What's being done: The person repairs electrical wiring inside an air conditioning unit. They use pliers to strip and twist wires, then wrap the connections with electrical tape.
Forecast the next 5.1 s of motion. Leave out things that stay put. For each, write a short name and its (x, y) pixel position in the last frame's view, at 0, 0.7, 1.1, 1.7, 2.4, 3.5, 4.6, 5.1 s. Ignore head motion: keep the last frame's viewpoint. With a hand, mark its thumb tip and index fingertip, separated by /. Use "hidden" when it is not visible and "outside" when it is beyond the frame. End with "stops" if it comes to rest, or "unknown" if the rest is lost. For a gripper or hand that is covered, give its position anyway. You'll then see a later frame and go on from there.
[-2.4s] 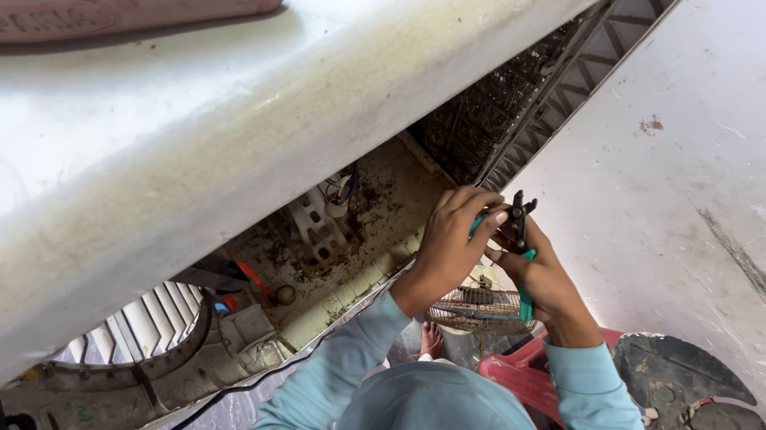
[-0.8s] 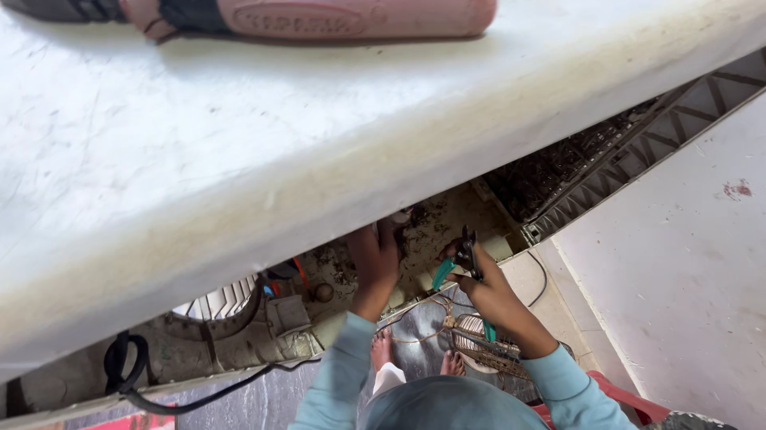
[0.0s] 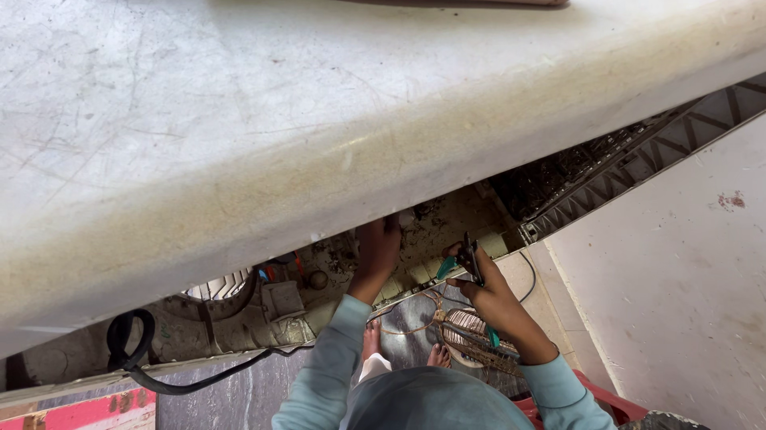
green-handled wire stripper: (469, 268) (696, 273) (717, 199) outside hidden hidden hidden hidden
bundle of thin electrical wires: (402, 219) (400, 221) (399, 223) (411, 218) (427, 210) (441, 205) stops
left hand: (398, 209)/(392, 200) (395, 214)/(390, 211) (393, 208)/(386, 206) (407, 200)/(404, 198) (420, 215)/(417, 201) (433, 216)/(431, 200) (436, 230)/(434, 201) (430, 225)/(431, 202)
right hand: (455, 283)/(450, 248) (654, 241)/(689, 200) (653, 162)/(664, 109) (610, 1)/outside (459, 232)/(458, 205) (449, 208)/(446, 197) (454, 214)/(451, 217) (453, 227)/(450, 214)

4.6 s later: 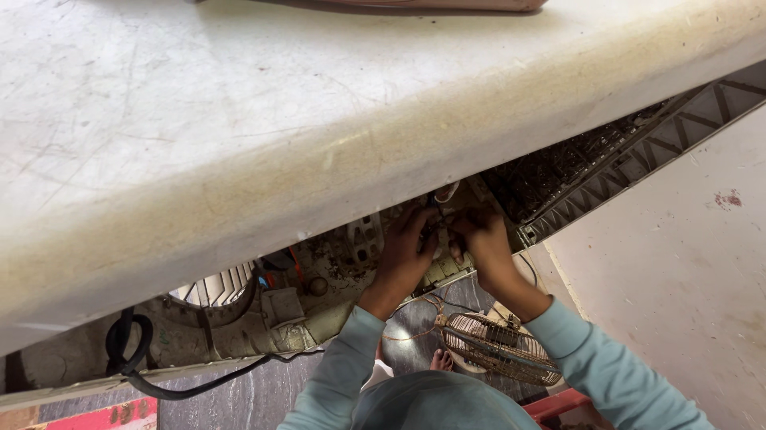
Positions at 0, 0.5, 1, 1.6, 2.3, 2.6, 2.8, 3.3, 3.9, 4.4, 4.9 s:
bundle of thin electrical wires: (440, 215) (437, 214) (433, 209) (436, 212) (419, 220) (420, 215) (423, 221) (416, 219) (406, 206) (387, 195) (388, 194)
left hand: (436, 237)/(433, 209) (430, 233)/(431, 209) (429, 236)/(432, 210) (434, 234)/(433, 209) (418, 232)/(409, 218) (418, 235)/(413, 231) (431, 251)/(431, 245) (431, 259)/(439, 247) (403, 247)/(411, 221) (387, 231)/(389, 215) (391, 223)/(388, 209)
right hand: (454, 222)/(450, 225) (452, 234)/(449, 221) (450, 213)/(448, 215) (453, 235)/(452, 223) (581, 169)/(596, 170) outside outside (663, 97)/(714, 43) (423, 215)/(420, 202) (391, 200)/(391, 183) (396, 192)/(393, 196)

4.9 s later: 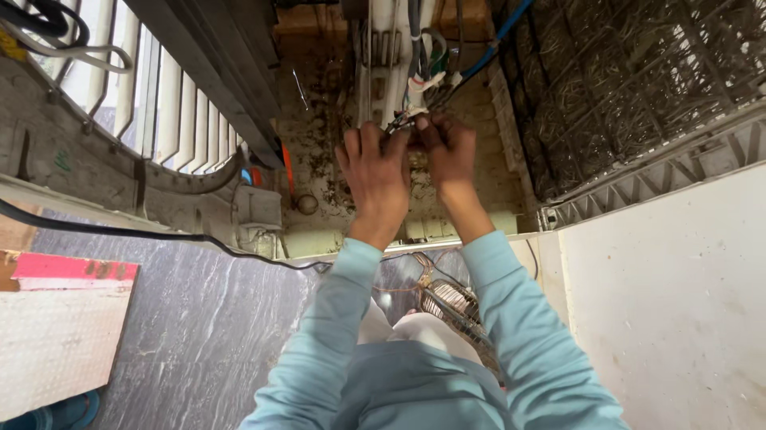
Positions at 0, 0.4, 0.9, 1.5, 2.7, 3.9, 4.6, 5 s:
bundle of thin electrical wires: (408, 117) (419, 124) (421, 126) (422, 125) (418, 128) (418, 130) (428, 128) (436, 135)
left hand: (401, 151)/(402, 133) (416, 152)/(422, 136) (412, 157)/(417, 134) (415, 155)/(420, 134) (405, 161)/(414, 139) (408, 160)/(417, 137) (412, 146)/(417, 137) (423, 152)/(425, 145)
right hand: (419, 118)/(414, 122) (430, 140)/(425, 136) (435, 148)/(431, 135) (436, 148)/(433, 139) (434, 145)/(430, 134) (430, 149)/(430, 144) (435, 134)/(428, 141) (451, 142)/(440, 152)

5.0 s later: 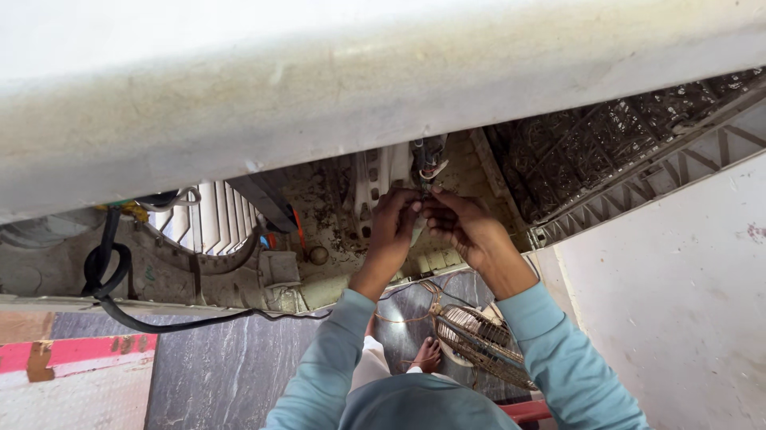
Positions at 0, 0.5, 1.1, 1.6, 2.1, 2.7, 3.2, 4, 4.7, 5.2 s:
bundle of thin electrical wires: (426, 188) (431, 193) (433, 201) (425, 203) (424, 204) (421, 210) (424, 211) (446, 217) (449, 218) (443, 211)
left hand: (417, 204)/(418, 198) (423, 206)/(423, 199) (433, 223)/(427, 209) (419, 225)/(421, 214) (421, 230)/(422, 221) (415, 241)/(420, 227) (419, 235)/(423, 219) (433, 235)/(436, 225) (445, 230)/(449, 220) (444, 225)/(445, 217)
right hand: (440, 191)/(431, 200) (437, 197)/(431, 197) (445, 220)/(446, 214) (428, 213)/(425, 229) (432, 235)/(428, 215) (429, 231)/(431, 218) (429, 222)/(430, 211) (455, 212)/(456, 195) (464, 229)/(463, 212) (457, 227)/(456, 210)

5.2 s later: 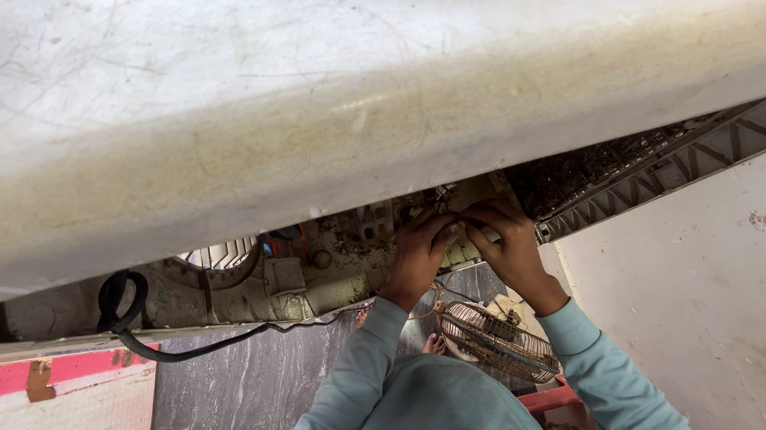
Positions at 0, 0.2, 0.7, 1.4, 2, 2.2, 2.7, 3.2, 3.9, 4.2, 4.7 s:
bundle of thin electrical wires: (452, 213) (452, 213) (446, 213) (444, 214) (447, 215) (449, 214) (444, 216) (443, 214) (440, 219) (444, 225) (436, 222)
left hand: (454, 227)/(454, 218) (449, 228)/(449, 215) (443, 232)/(444, 219) (443, 238)/(448, 222) (450, 230)/(450, 214) (450, 233)/(451, 213) (441, 239)/(451, 219) (438, 241)/(447, 222) (431, 240)/(440, 222) (436, 239)/(449, 222) (428, 238)/(435, 224)
right hand: (467, 228)/(466, 211) (467, 227)/(466, 214) (467, 231)/(464, 218) (466, 231)/(461, 216) (461, 236)/(464, 220) (462, 233)/(462, 219) (454, 234)/(447, 233) (459, 237)/(459, 233) (460, 248)/(457, 231) (454, 236)/(445, 235) (451, 248)/(450, 234)

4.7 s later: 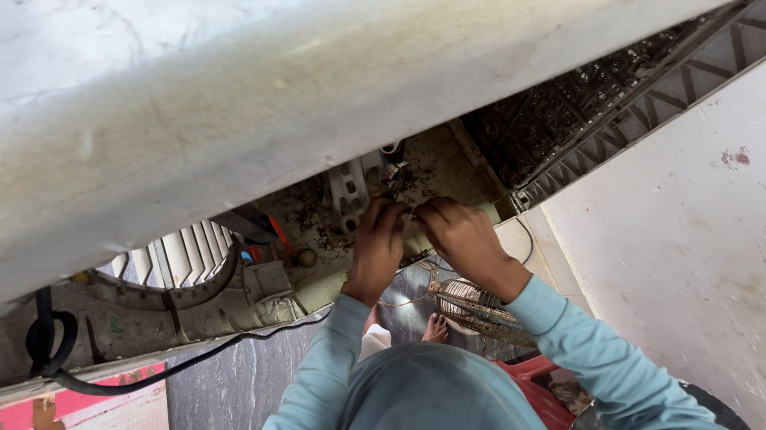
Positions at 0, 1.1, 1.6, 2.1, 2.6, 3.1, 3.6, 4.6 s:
bundle of thin electrical wires: (405, 204) (396, 211) (403, 199) (401, 201) (404, 189) (399, 178) (409, 181) (393, 150)
left hand: (400, 222)/(404, 207) (394, 227)/(401, 215) (403, 220)/(408, 206) (404, 220)/(399, 199) (408, 209)/(397, 193) (403, 197)/(386, 187) (419, 191)/(393, 176) (397, 150)/(387, 140)
right hand: (423, 229)/(420, 215) (412, 222)/(406, 227) (426, 210)/(417, 196) (423, 213)/(423, 213) (424, 196)/(426, 188) (416, 176)/(409, 169) (426, 188)/(418, 170) (405, 138)/(408, 126)

